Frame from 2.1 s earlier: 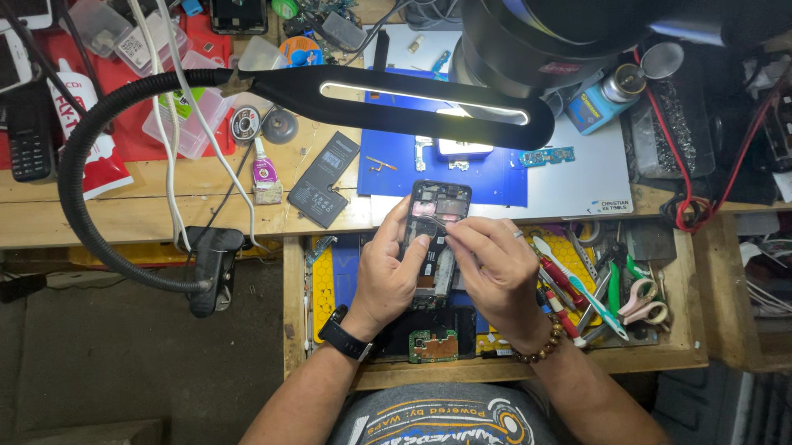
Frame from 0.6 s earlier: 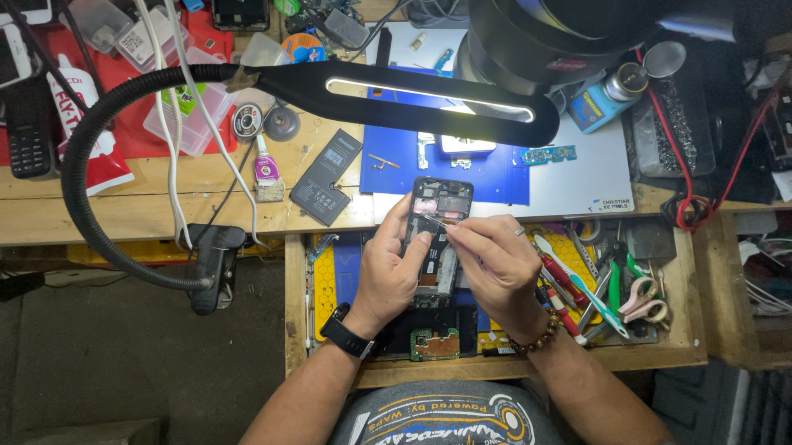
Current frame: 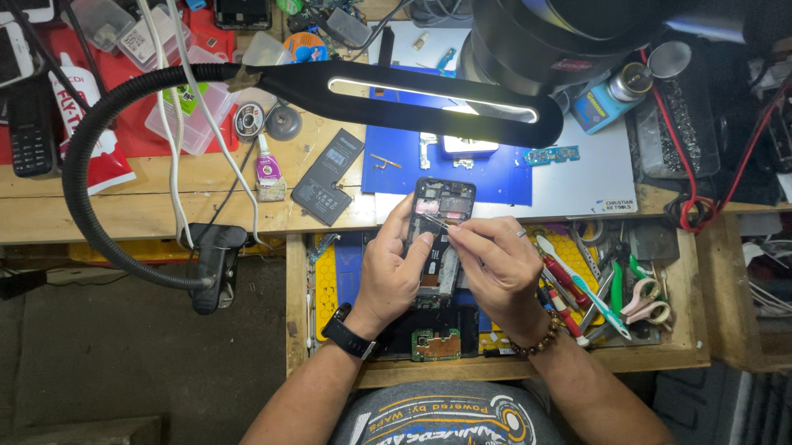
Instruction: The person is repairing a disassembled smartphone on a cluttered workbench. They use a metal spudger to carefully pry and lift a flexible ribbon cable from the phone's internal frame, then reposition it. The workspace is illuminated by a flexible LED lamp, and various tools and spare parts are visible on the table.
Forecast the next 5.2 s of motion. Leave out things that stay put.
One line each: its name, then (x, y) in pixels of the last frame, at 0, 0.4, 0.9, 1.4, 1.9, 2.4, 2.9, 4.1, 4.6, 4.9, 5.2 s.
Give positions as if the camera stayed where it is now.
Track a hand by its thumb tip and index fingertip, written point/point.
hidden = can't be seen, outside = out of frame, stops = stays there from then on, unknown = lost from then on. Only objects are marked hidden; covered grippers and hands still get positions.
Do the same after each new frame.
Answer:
thin metal tweezers: (439, 222) (440, 222) (444, 222) (444, 222) (441, 222) (445, 221) (447, 219) (447, 219) (447, 216) (477, 220) (531, 250)
right hand: (453, 238)/(453, 228) (454, 237)/(454, 226) (458, 235)/(457, 223) (457, 234)/(459, 221) (455, 235)/(455, 225) (457, 231)/(457, 216) (458, 230)/(457, 217) (458, 232)/(456, 217) (457, 229)/(458, 213) (484, 228)/(486, 216) (545, 273)/(542, 250)

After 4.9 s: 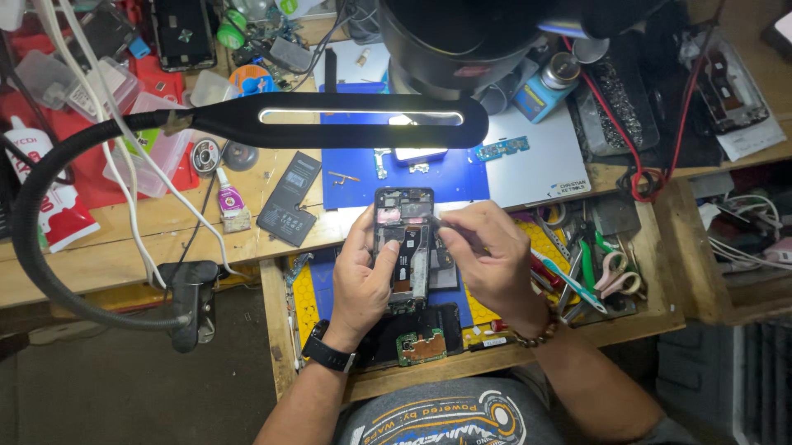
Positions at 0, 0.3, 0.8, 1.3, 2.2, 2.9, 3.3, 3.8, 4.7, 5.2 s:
thin metal tweezers: (437, 222) (497, 244) (495, 267) (489, 267) (541, 227) hidden hidden hidden hidden hidden
silver-handled metal spudger: hidden (499, 288) (499, 288) (499, 288) (499, 288) (498, 281) (494, 260) (452, 206) (429, 220) (429, 218)
right hand: (445, 230)/(445, 217) (514, 264)/(508, 242) (508, 274)/(503, 267) (499, 277)/(495, 266) (544, 243)/(546, 226) (503, 303)/(508, 286) (514, 278)/(518, 256) (458, 201)/(444, 194) (432, 228)/(425, 213) (433, 227)/(426, 213)

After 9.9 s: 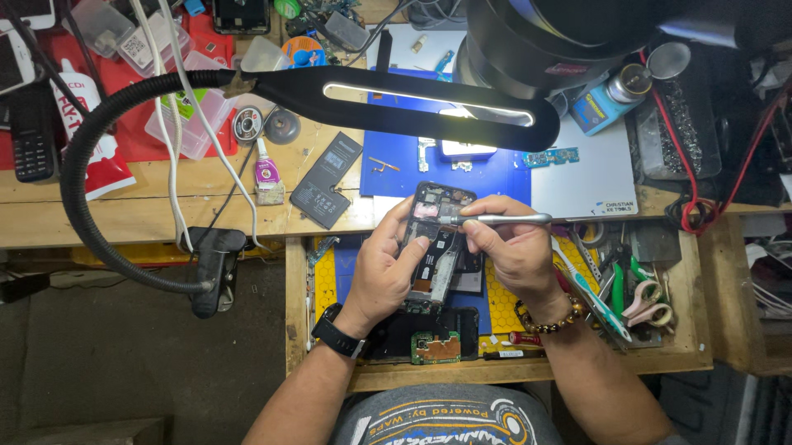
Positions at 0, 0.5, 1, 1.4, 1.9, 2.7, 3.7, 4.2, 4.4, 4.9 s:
silver-handled metal spudger: (496, 219) (496, 224) (496, 228) (498, 228) (564, 298) (514, 330) stops
white and teal toothbrush: (587, 289) (587, 289) (587, 289) (587, 289) (587, 289) (554, 272) (474, 246) (471, 242) (476, 247) (496, 266)
right hand: (468, 227)/(463, 214) (469, 232)/(465, 219) (468, 235)/(463, 223) (468, 233)/(463, 221) (544, 324)/(570, 313) (548, 266)/(540, 244) (470, 248)/(450, 222) (469, 246)/(452, 225) (471, 246)/(454, 225) (492, 260)/(486, 242)

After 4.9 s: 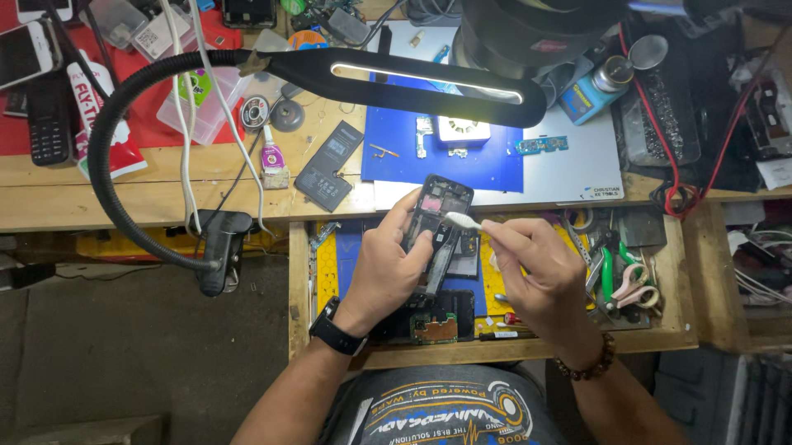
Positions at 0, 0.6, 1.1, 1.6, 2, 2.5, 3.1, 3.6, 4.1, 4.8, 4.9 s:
opened smartphone frame: (434, 240) (437, 264) (438, 265) (433, 266) (434, 270) (442, 268) stops
white and teal toothbrush: (500, 235) (478, 248) (476, 238) (479, 224) (544, 233) (555, 238) stops
left hand: (427, 235)/(426, 191) (434, 258)/(439, 207) (431, 268)/(435, 208) (430, 267)/(432, 211) (426, 267)/(429, 217) (437, 270)/(435, 213) (441, 263)/(431, 209) (443, 266)/(430, 209) stops
right hand: (493, 239)/(488, 221) (480, 262)/(462, 238) (476, 255)/(460, 231) (479, 242)/(473, 222) (539, 234)/(540, 226) (446, 259)/(453, 250) (434, 250)/(442, 244) (437, 252)/(444, 245) stops

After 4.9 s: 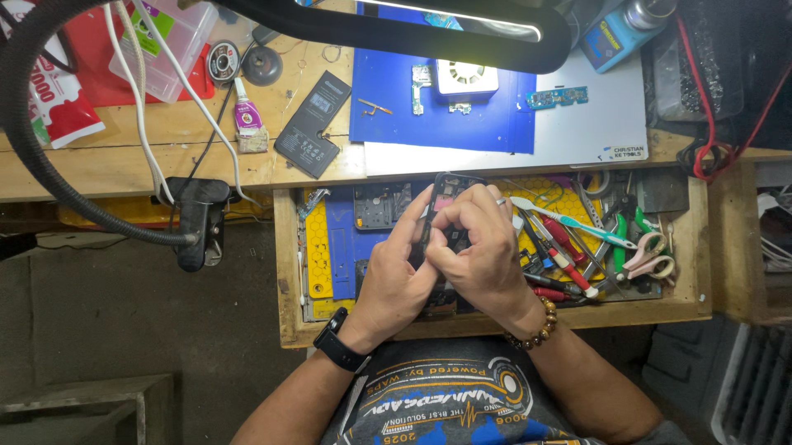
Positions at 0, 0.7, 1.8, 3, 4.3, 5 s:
opened smartphone frame: (444, 245) (444, 243) (439, 241) (418, 221) (422, 248) (429, 250)
left hand: (441, 250)/(428, 184) (444, 242)/(432, 183) (432, 256)/(418, 195) (407, 251)/(405, 208) (402, 257)/(403, 240) (404, 258)/(405, 243)
right hand: (434, 235)/(442, 227) (439, 243)/(444, 235) (563, 244)/(568, 235) (501, 226)/(508, 226) (483, 252)/(491, 218) (576, 229)/(582, 223)

